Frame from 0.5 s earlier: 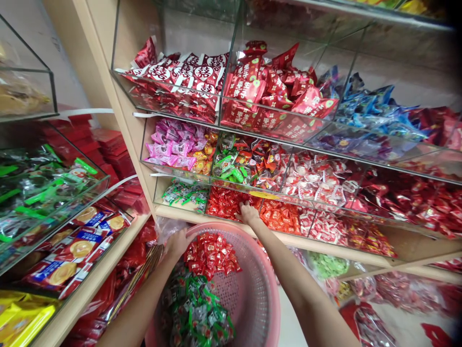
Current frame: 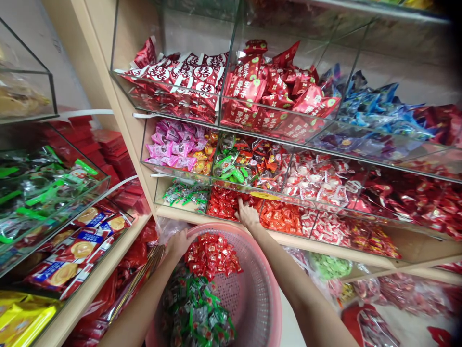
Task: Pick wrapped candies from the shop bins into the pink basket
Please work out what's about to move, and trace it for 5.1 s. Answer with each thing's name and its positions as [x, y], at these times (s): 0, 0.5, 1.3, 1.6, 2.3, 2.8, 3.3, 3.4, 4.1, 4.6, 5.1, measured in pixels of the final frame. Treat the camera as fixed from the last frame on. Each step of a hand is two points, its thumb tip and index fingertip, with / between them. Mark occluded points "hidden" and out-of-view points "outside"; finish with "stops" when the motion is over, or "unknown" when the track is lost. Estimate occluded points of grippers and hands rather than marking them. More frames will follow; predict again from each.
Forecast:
handful of red wrapped candies: hidden [241, 203] [243, 203] [236, 219] [235, 262] [237, 263] [237, 259] [238, 260] [238, 263] [237, 265] [236, 270]
right hand: [238, 212]/[239, 200] [242, 207]/[238, 202] [242, 199]/[239, 199] [235, 213]/[234, 214] [235, 249]/[235, 252] [236, 255]/[236, 255] [237, 251]/[238, 250] [237, 252]/[239, 251] unknown

